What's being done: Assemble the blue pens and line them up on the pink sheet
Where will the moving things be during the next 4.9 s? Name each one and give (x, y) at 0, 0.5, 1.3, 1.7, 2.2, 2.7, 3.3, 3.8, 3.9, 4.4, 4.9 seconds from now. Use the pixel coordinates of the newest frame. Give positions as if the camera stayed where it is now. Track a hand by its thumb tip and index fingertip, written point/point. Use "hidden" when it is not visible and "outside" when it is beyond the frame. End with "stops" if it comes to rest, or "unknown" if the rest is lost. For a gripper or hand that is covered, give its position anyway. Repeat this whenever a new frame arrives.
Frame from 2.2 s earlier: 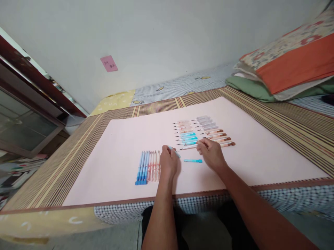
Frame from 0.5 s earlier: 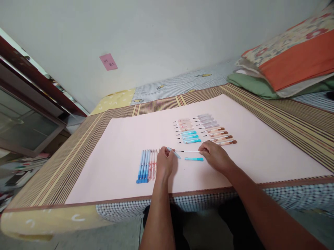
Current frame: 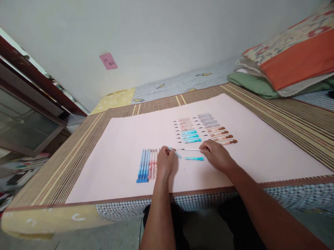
light blue pen grip section: (175, 153) (175, 153) (175, 152) (173, 150) (165, 144) (167, 145) (173, 145) (182, 145) (182, 145) (164, 143) (167, 143)
white pen refill with black tip: (190, 150) (189, 150) (186, 152) (187, 148) (186, 144) (185, 147) (184, 146) (190, 145) (190, 144) (170, 138) (174, 140)
turquoise pen barrel: (195, 159) (195, 159) (195, 159) (195, 159) (195, 159) (195, 159) (195, 159) (195, 159) (195, 159) (194, 158) (193, 146)
left hand: (173, 150)/(174, 151) (174, 150)/(174, 151) (174, 149)/(173, 151) (170, 147)/(169, 149) (160, 145)/(161, 146) (163, 144)/(163, 146) (168, 143)/(167, 147) (179, 146)/(179, 146) (178, 145)/(179, 145) (161, 145)/(161, 143) (164, 145)/(163, 144)
right hand: (202, 150)/(202, 152) (201, 149)/(200, 152) (197, 151)/(197, 154) (198, 149)/(197, 150) (197, 147)/(196, 148) (197, 147)/(196, 149) (197, 146)/(195, 149) (195, 144)/(194, 145) (195, 145)/(194, 142) (197, 158)/(196, 157) (195, 149)/(195, 150)

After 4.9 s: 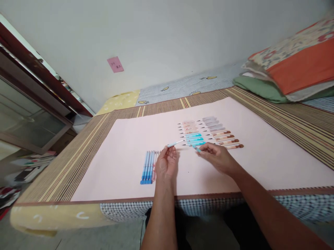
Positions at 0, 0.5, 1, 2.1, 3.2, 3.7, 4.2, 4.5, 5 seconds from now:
light blue pen grip section: (171, 145) (169, 146) (170, 146) (184, 147) (177, 147) (185, 146) (176, 144) (176, 144) (179, 146)
white pen refill with black tip: (178, 142) (176, 144) (177, 144) (191, 142) (186, 145) (194, 145) (184, 140) (185, 141) (188, 144)
turquoise pen barrel: (197, 149) (197, 153) (186, 159) (182, 164) (185, 161) (185, 161) (181, 162) (189, 156) (211, 143)
left hand: (168, 147)/(167, 146) (166, 146)/(166, 147) (166, 146)/(167, 147) (181, 148)/(180, 151) (180, 144)/(175, 152) (182, 146)/(177, 154) (173, 143)/(172, 149) stops
right hand: (199, 152)/(199, 153) (198, 154)/(194, 155) (185, 160)/(187, 162) (182, 162)/(176, 163) (183, 161)/(182, 162) (184, 161)/(182, 162) (182, 158)/(186, 167) (188, 154)/(190, 158) (207, 142)/(207, 141)

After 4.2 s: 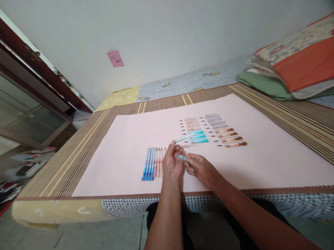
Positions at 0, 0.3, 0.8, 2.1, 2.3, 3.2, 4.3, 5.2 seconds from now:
light blue pen grip section: (178, 141) (178, 141) (181, 142) (184, 143) (185, 143) (186, 144) (181, 146) (185, 145)
turquoise pen barrel: (184, 159) (192, 153) (215, 140) (210, 142) (210, 142) (214, 143) (205, 143) (203, 144)
left hand: (175, 140)/(174, 146) (174, 141)/(173, 145) (176, 142)/(175, 145) (186, 142)/(184, 143) (186, 143)/(184, 143) (190, 145)/(186, 142) (186, 148)/(183, 142) (179, 141)/(182, 142)
right hand: (185, 155)/(188, 164) (191, 151)/(193, 155) (211, 139)/(210, 138) (204, 143)/(205, 142) (204, 143)/(204, 141) (204, 141)/(207, 148) (206, 139)/(210, 149) (203, 141)/(204, 150)

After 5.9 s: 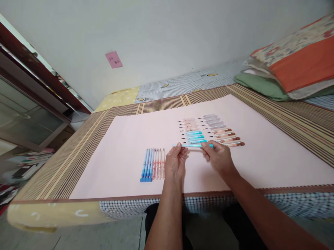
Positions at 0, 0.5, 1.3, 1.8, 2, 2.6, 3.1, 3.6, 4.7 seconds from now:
light blue pen grip section: (182, 146) (181, 146) (177, 144) (175, 145) stops
turquoise pen barrel: (200, 145) (199, 147) (195, 147) (190, 152) (188, 155) (186, 159) (184, 159) (181, 162) (179, 165)
left hand: (180, 142)/(181, 144) (180, 143)/(178, 147) (182, 143)/(179, 142) (173, 143)/(172, 144) (173, 143)/(172, 144) (172, 143)/(172, 144) (171, 143)/(170, 144) (172, 143)/(171, 144) (174, 143)/(178, 142)
right hand: (201, 142)/(203, 150) (199, 145)/(202, 153) (200, 144)/(202, 153) (197, 150)/(188, 149) (194, 157)/(187, 150) (191, 169)/(185, 154) (190, 166)/(188, 160) (185, 171)/(186, 167) (185, 175)/(182, 173)

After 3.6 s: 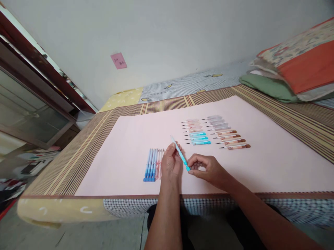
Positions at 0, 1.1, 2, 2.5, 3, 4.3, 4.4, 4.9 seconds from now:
light blue pen grip section: (175, 144) (177, 144) (170, 153) (170, 153) (170, 154) stops
turquoise pen barrel: (185, 162) (183, 165) (174, 170) (172, 170) stops
left hand: (175, 144)/(175, 144) (178, 144)/(181, 142) (140, 150)/(140, 147) (142, 151)/(142, 148) (142, 152)/(141, 149) (128, 154)/(128, 152) (137, 148)/(138, 146) (163, 155)/(164, 152)
right hand: (189, 172)/(189, 168) (189, 176)/(186, 174) (180, 179)/(175, 178) (177, 178)/(174, 179) (176, 179)/(173, 179) stops

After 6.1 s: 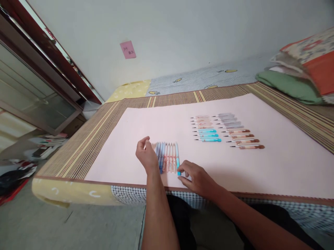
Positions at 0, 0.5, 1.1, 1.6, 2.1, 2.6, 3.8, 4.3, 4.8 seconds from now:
turquoise pen barrel: (212, 140) (212, 140) (212, 140) (212, 140) (212, 140) (212, 140) (209, 144) (209, 146) (209, 148)
left hand: (147, 141)/(149, 138) (147, 142)/(149, 139) (143, 143)/(144, 140) (140, 142)/(145, 147) (148, 140)/(155, 142) (156, 138)/(154, 137) (170, 137)/(169, 137) (172, 136)/(171, 137) (180, 137)/(180, 137)
right hand: (182, 176)/(179, 174) (181, 176)/(178, 174) (186, 173)/(185, 172) (196, 158)/(202, 164) (186, 167)/(193, 172) (187, 163)/(192, 167) (218, 145)/(210, 140) (216, 143)/(210, 142) (217, 145)/(212, 144)

